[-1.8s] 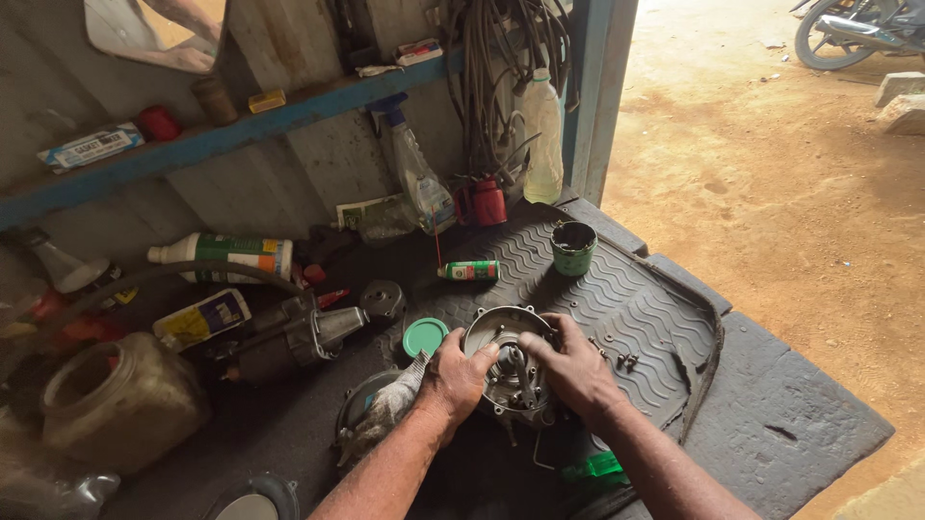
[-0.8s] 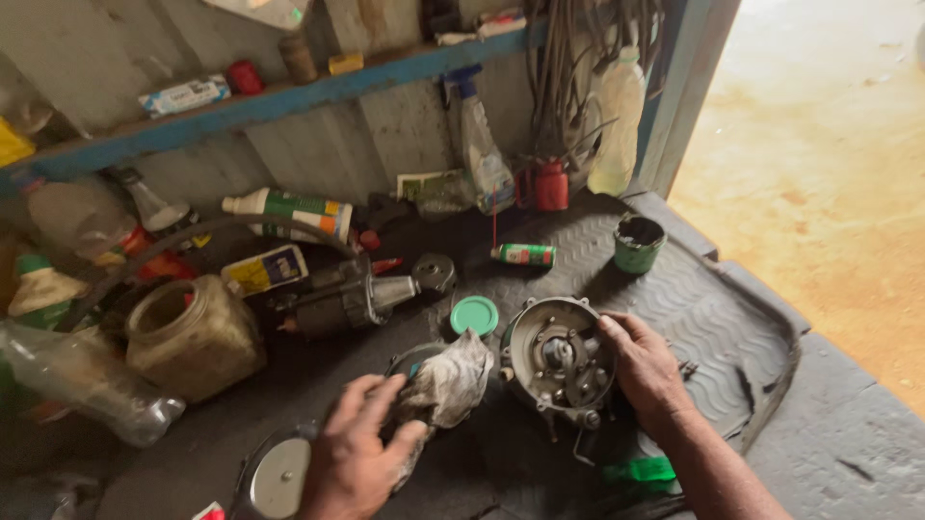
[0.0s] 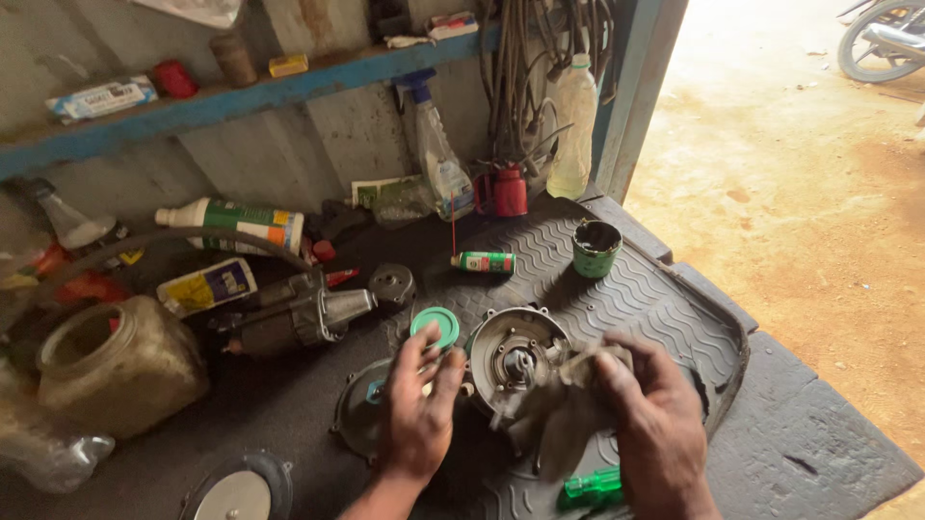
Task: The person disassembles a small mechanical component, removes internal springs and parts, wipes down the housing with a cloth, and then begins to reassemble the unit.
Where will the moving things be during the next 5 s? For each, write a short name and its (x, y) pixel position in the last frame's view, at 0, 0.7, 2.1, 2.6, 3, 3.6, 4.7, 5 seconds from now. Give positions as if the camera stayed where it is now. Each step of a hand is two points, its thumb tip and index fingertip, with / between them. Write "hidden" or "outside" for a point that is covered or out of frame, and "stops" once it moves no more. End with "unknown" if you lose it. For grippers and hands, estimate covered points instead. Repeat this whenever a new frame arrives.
dirty grey cloth rag: (571, 404) (528, 378) (575, 332) (526, 336) (541, 342) (595, 361) (493, 354) (485, 359)
round metal housing with internal lever: (517, 361) (523, 354) (523, 347) (522, 340) (524, 326) (537, 328) (520, 332) (525, 329)
left hand: (456, 352)/(447, 326) (480, 321)/(489, 311) (492, 305)/(496, 293) (491, 319)/(494, 295) (490, 315)/(493, 292) (498, 313)/(499, 290) (486, 309)/(493, 290) (485, 307)/(493, 288)
right hand: (610, 363)/(605, 338) (530, 414)/(524, 385) (620, 323)/(621, 302) (560, 322)/(547, 294) (559, 348)/(563, 331) (580, 370)/(565, 341) (542, 356)/(533, 348) (508, 400)/(498, 379)

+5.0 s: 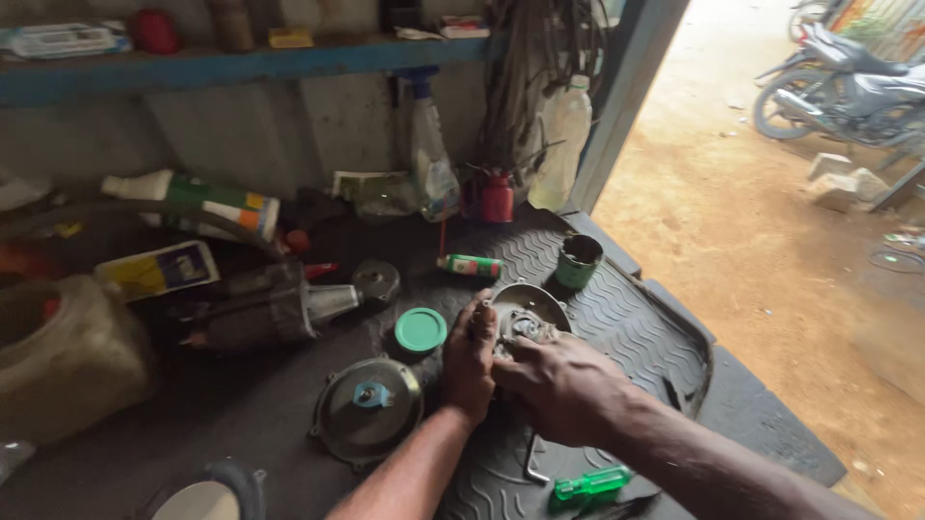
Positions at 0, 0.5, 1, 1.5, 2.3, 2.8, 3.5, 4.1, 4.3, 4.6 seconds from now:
dirty grey cloth rag: (526, 354) (538, 370) (571, 375) (587, 365) (545, 321) (574, 382) (588, 462) (585, 477) (582, 471) (581, 469)
rubber diaphragm with metal centre disc: (198, 504) (198, 504) (198, 504) (198, 504) (198, 504) (198, 504) (198, 504) (198, 504) (214, 474) (262, 466)
left hand: (488, 309)/(490, 291) (491, 310)/(491, 292) (490, 312)/(492, 294) (487, 312)/(488, 293) (488, 313)/(490, 293) (492, 314)/(492, 295) (454, 418)/(424, 365) (218, 515)/(210, 445) (200, 473)/(198, 426) unknown
right hand: (514, 400)/(505, 380) (539, 361)/(547, 365) (574, 358)/(574, 340) (599, 343)/(598, 323) (544, 310)/(546, 291) (593, 381)/(586, 363) (614, 437)/(610, 420) (605, 444)/(604, 424) (596, 444)/(602, 418) (595, 442)/(600, 417)

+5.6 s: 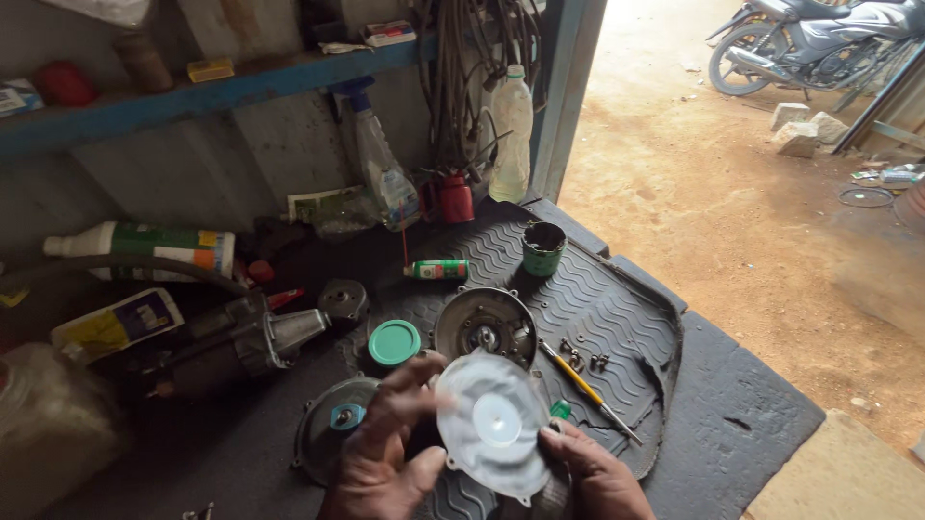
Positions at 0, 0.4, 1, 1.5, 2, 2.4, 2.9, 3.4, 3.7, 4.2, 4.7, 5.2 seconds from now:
dirty grey cloth rag: (558, 484) (545, 496) (421, 408) (452, 386) (543, 367) (513, 399) (475, 433) (569, 468) (530, 463) (557, 455) (464, 441) (459, 397)
rubber diaphragm with metal centre disc: (494, 423) (470, 443) (451, 376) (488, 440) (537, 426) (522, 384) (479, 397) (488, 448) (490, 390) (427, 410) (440, 418) (421, 383)
left hand: (444, 460)/(438, 415) (418, 424)/(449, 412) (406, 421)/(432, 402) (429, 419)/(442, 404) (444, 387)/(461, 371) (430, 363)/(452, 342) (409, 364)/(437, 356) (409, 387)/(462, 384) (372, 349)/(445, 339) (395, 364)/(444, 344) (399, 372)/(457, 362) (393, 343)/(456, 339)
right hand: (552, 434)/(530, 416) (533, 442)/(524, 434) (462, 446)/(431, 394) (494, 410)/(464, 374) (552, 365)/(530, 345) (544, 446)/(505, 418) (514, 464)/(483, 440) (582, 401)/(548, 407) (548, 390)/(523, 398) (555, 440)/(547, 419) (494, 466)/(465, 433) (486, 443)/(451, 403)

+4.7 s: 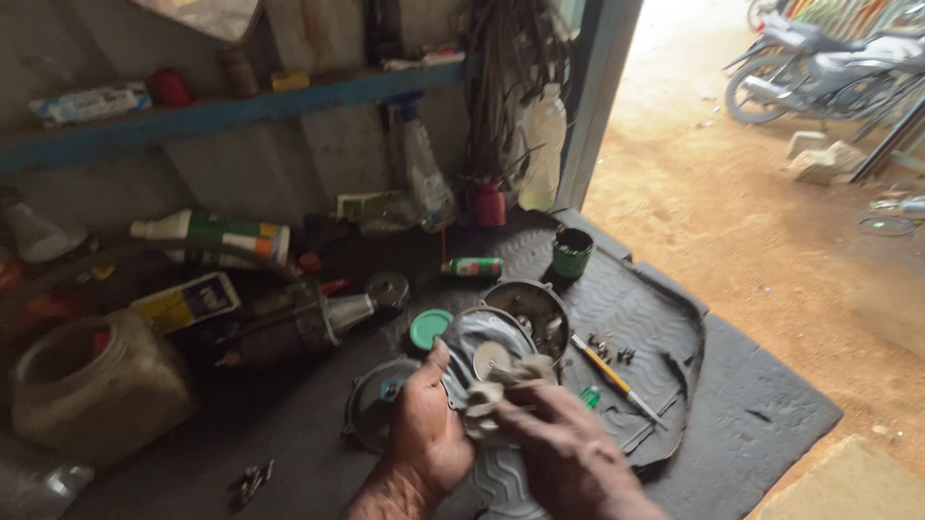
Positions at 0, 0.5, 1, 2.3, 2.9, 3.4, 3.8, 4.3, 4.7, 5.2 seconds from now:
dirty grey cloth rag: (499, 400) (496, 359) (510, 318) (619, 369) (606, 332) (588, 379) (498, 362) (503, 407) (588, 340) (507, 337)
rubber diaphragm with metal centre disc: (490, 361) (476, 331) (507, 373) (495, 347) (554, 302) (508, 380) (507, 410) (497, 358) (513, 399) (516, 425)
left hand: (439, 343)/(491, 336) (436, 315)/(492, 314) (482, 328)/(524, 317) (434, 324)/(485, 319) (443, 357)/(476, 346) (456, 362)/(499, 351) (463, 373)/(506, 358) (459, 351)/(508, 360) (472, 368)/(500, 358) (469, 382)/(496, 360)
right hand: (525, 424)/(501, 392) (519, 400)/(491, 362) (537, 354)/(516, 315) (628, 369)/(609, 347) (586, 362)/(597, 343) (596, 391)/(584, 352) (526, 383)/(515, 347) (529, 449)/(506, 414) (599, 371)/(583, 333) (543, 350)/(511, 308)

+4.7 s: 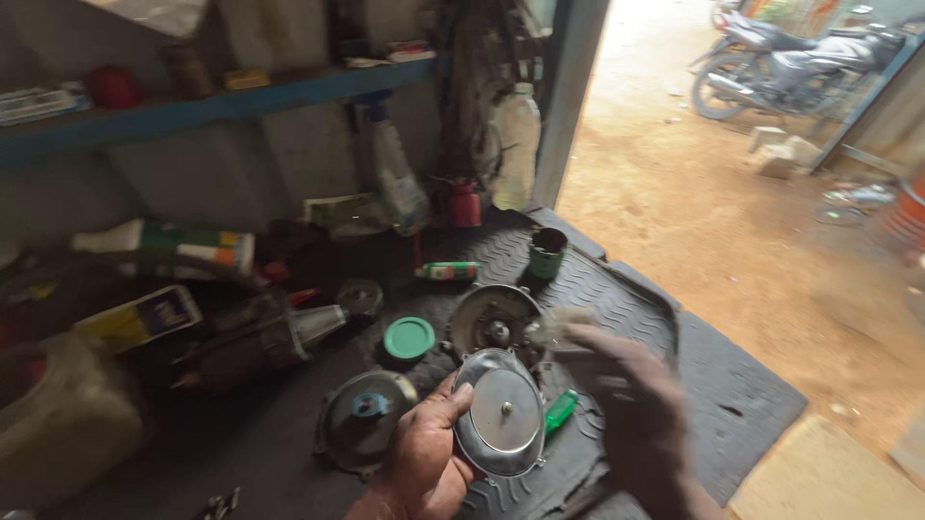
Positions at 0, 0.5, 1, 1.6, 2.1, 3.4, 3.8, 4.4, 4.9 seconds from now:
dirty grey cloth rag: (578, 350) (496, 347) (639, 312) (556, 439) (564, 435) (564, 440) (546, 439) (531, 422) (467, 388)
rubber diaphragm with metal centre disc: (502, 410) (505, 437) (447, 379) (479, 394) (489, 429) (467, 400) (462, 403) (482, 455) (478, 449)
left hand: (459, 380)/(488, 368) (456, 394)/(483, 369) (396, 366)/(432, 355) (430, 398)/(456, 376) (454, 409)/(478, 417) (421, 401)/(434, 388) (416, 408)/(436, 395) (441, 425)/(468, 422) (437, 425)/(452, 403)
right hand: (590, 381)/(573, 343) (532, 360)/(500, 318) (674, 296)/(646, 290) (560, 420)/(547, 401) (560, 407)/(555, 394) (573, 397)/(556, 394) (535, 405)/(531, 398) (529, 406)/(522, 384) (494, 419)/(473, 384)

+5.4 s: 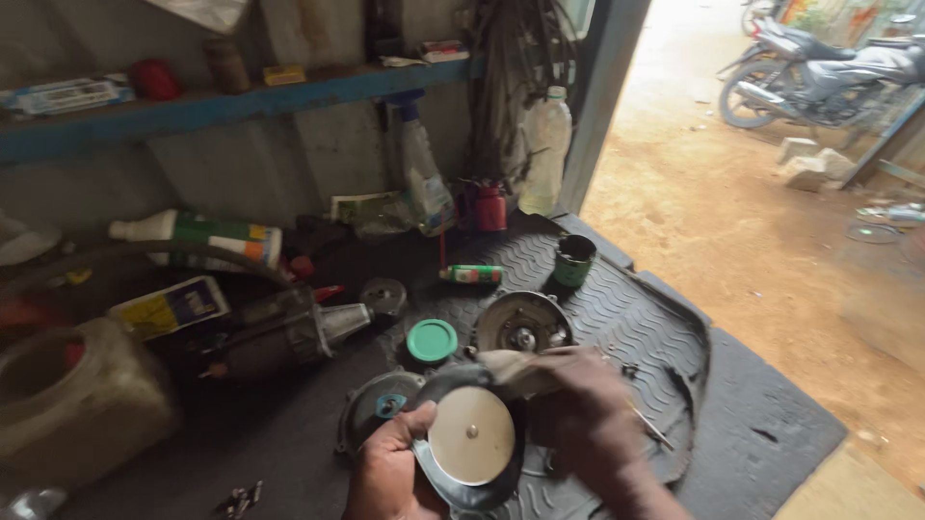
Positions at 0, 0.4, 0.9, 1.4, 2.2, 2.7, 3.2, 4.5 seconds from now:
dirty grey cloth rag: (532, 383) (517, 476) (583, 461) (494, 356) hidden hidden hidden (556, 469)
rubber diaphragm with metal centre disc: (471, 433) (471, 395) (506, 412) (510, 435) (433, 383) (443, 403) (469, 383) (537, 387)
left hand: (426, 403)/(461, 391) (422, 380)/(461, 365) (466, 396)/(490, 394) (483, 414)/(491, 397) (402, 383)/(411, 387) (424, 393)/(424, 401) (423, 373)/(439, 375) (501, 355)/(531, 355)
right hand: (545, 393)/(525, 363) (534, 408)/(508, 424) (547, 403)/(556, 419) (533, 401)/(509, 369) (602, 283)/(598, 274) (595, 263)/(592, 253) (591, 260)/(590, 260) (574, 404)/(553, 377)

